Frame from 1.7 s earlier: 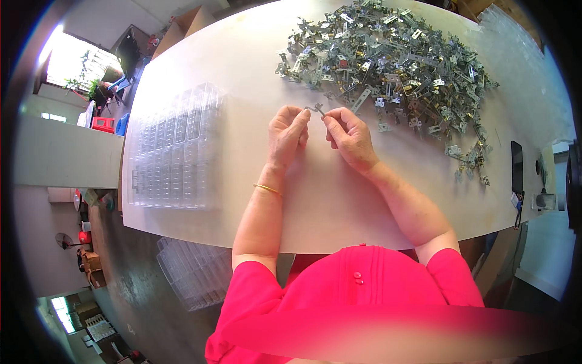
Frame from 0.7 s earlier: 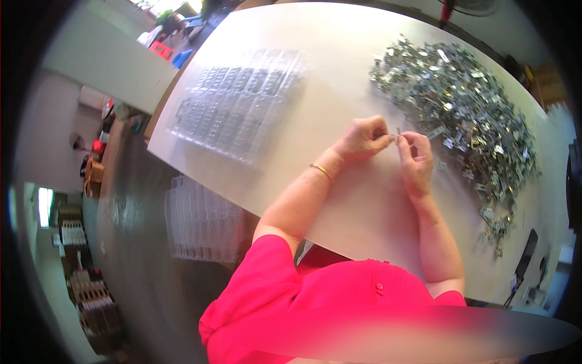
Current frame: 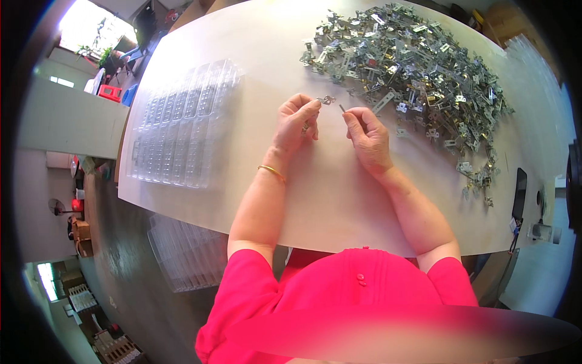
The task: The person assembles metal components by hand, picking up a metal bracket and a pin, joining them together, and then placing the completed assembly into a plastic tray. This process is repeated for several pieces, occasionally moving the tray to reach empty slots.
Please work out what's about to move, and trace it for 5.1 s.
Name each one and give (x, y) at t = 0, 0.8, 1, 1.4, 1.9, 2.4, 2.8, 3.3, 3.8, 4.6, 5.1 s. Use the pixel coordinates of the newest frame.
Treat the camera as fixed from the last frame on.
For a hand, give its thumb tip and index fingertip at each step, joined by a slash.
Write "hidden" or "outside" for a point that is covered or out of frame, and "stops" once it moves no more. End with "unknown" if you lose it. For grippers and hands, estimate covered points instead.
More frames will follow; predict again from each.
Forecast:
thin metal pin: (343, 109) (338, 109) (344, 111) (349, 112) (360, 101) (345, 108) (338, 111) (337, 111) (345, 109) (340, 110) (337, 112)
bent metal bracket: (316, 107) (338, 119) (338, 122) (337, 118) (331, 109) (317, 103) (326, 108) (331, 112) (337, 118) (325, 110) (338, 124)
left hand: (317, 102)/(316, 107) (333, 118)/(327, 121) (336, 122)/(329, 124) (332, 114)/(327, 120) (315, 108)/(332, 93) (315, 101)/(323, 109) (325, 107)/(327, 118) (331, 116)/(329, 122) (341, 124)/(336, 128) (322, 108)/(325, 118) (337, 126)/(335, 127)
right hand: (346, 116)/(346, 117) (347, 118)/(339, 116) (351, 116)/(343, 116) (352, 119)/(349, 118) (361, 108)/(354, 105) (346, 115)/(343, 116) (342, 118)/(340, 120) (342, 119)/(344, 115) (345, 119)/(346, 117) (343, 117)/(343, 118) (347, 117)/(341, 117)

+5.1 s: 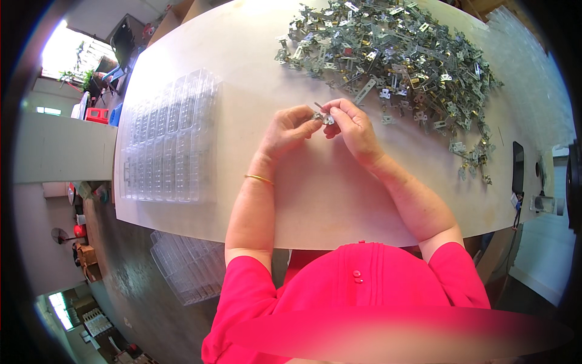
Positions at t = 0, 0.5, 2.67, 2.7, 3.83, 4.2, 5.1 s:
thin metal pin: (319, 106) (323, 102) (320, 109) (320, 109) (329, 103) (330, 106) (337, 114)
bent metal bracket: (322, 118) (315, 108) (296, 94) (295, 94) (258, 67) (135, 111) (131, 121)
left hand: (321, 121)/(320, 122) (317, 113)/(313, 116) (293, 105)/(290, 102) (292, 105)/(290, 102) (257, 76)/(256, 76) (135, 119)/(133, 120) (129, 126)/(127, 129)
right hand: (330, 110)/(324, 111) (328, 107)/(325, 104) (327, 117)/(327, 114) (327, 117)/(327, 114) (335, 110)/(332, 108) (336, 112)/(333, 110) (343, 118)/(339, 115)

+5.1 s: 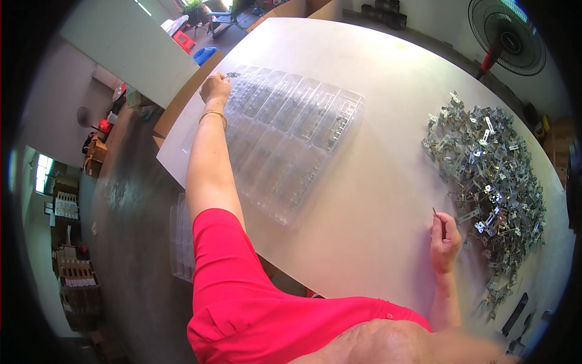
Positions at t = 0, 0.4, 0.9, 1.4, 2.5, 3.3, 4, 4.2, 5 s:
thin metal pin: (435, 213) (435, 213) (431, 213) (412, 217) (396, 219) (438, 201) (433, 203) stops
bent metal bracket: (232, 76) (230, 83) (240, 87) (257, 95) stops
bent metal bracket: hidden hidden hidden hidden (468, 190) (422, 191) (424, 201) (423, 205) (417, 198)
left hand: (227, 79)/(224, 80) (229, 82)/(225, 82) (213, 74)/(210, 74) (369, 99)/(370, 92) (466, 193)/(465, 191) (419, 184)/(420, 192) (424, 199)/(417, 204) (425, 204)/(416, 208) (418, 189)/(417, 200)
right hand: (437, 219)/(436, 215) (436, 219)/(436, 216) (430, 216)/(432, 213) (418, 221)/(420, 218) (401, 224)/(398, 221) (437, 208)/(435, 207) (433, 213)/(436, 205) (431, 213)/(432, 206) (432, 210)/(431, 208)

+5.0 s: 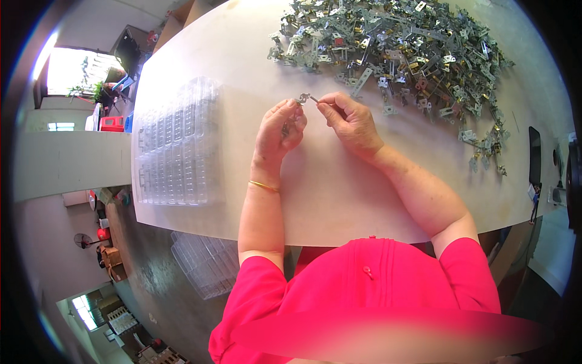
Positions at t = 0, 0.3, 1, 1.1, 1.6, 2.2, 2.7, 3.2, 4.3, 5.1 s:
thin metal pin: (316, 101) (316, 102) (314, 104) (317, 106) (315, 105) (328, 92) (314, 104) (312, 103) (322, 96) (317, 103)
bent metal bracket: (296, 109) (297, 111) (314, 115) (316, 115) (305, 115) (306, 105) (294, 102) (302, 105) (292, 107) (312, 109)
left hand: (291, 102)/(297, 111) (290, 101)/(300, 112) (309, 112)/(310, 121) (309, 113)/(310, 121) (298, 106)/(304, 118) (298, 109)/(302, 87) (289, 100)/(300, 104) (298, 105)/(307, 109) (289, 101)/(300, 108) (306, 110)/(313, 115)
right hand: (321, 108)/(321, 107) (321, 109)/(322, 107) (326, 111)/(315, 112) (326, 108)/(317, 111) (323, 109)/(321, 108) (335, 95)/(326, 98) (321, 108)/(317, 112) (318, 107)/(316, 112) (327, 103)/(326, 102) (325, 108)/(324, 108)

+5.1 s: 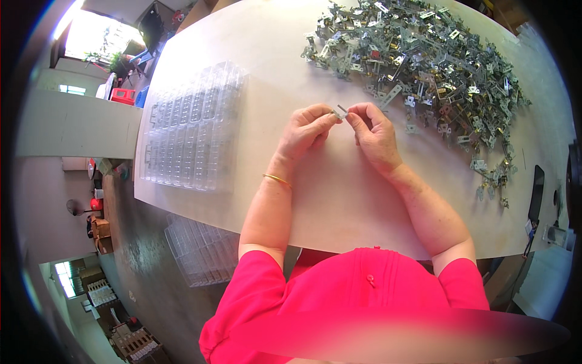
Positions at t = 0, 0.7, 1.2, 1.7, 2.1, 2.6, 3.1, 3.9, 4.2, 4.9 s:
thin metal pin: (343, 109) (356, 103) (352, 105) (346, 104) (345, 114) (342, 117) (355, 99) (366, 95) (358, 101) (357, 108)
bent metal bracket: (337, 114) (352, 123) (348, 111) (339, 101) (340, 101) (341, 104) (349, 111) (303, 91) (177, 91) (148, 152)
left hand: (332, 114)/(337, 120) (347, 127)/(346, 129) (341, 121)/(346, 111) (339, 120)/(340, 95) (342, 121)/(337, 93) (341, 123)/(339, 96) (341, 124)/(349, 107) (318, 91)/(313, 86) (199, 93)/(197, 89) (152, 153)/(151, 155)
right hand: (350, 115)/(349, 115) (356, 108)/(351, 107) (356, 108)/(352, 106) (353, 113)/(352, 109) (350, 119)/(349, 114) (349, 122)/(350, 119) (361, 103)/(357, 101) (371, 100)/(366, 96) (363, 106)/(359, 105) (361, 112)/(358, 111)

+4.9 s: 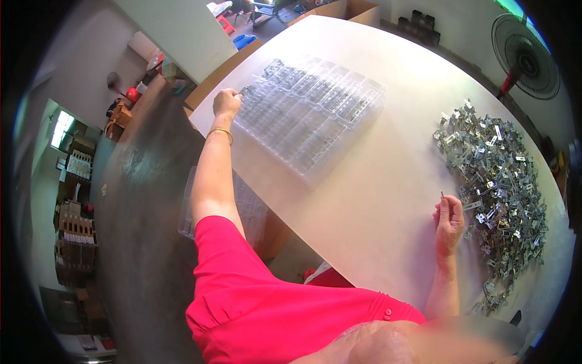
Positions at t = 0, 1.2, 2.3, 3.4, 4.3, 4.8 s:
thin metal pin: (443, 196) (413, 200) hidden (445, 187) (443, 187) (450, 189)
bent metal bracket: (245, 93) (275, 103) stops
bent metal bracket: hidden hidden hidden (432, 176) (436, 187) (436, 198)
left hand: (241, 96)/(238, 96) (345, 92)/(346, 89) (461, 199)/(461, 191) (430, 176)/(428, 180) (430, 182)/(427, 184) (431, 193)/(428, 194)
right hand: (443, 200)/(442, 198) (417, 206)/(420, 202) (398, 205)/(394, 203) (446, 195)/(442, 195) (443, 196)/(444, 190) (446, 195)/(445, 195)

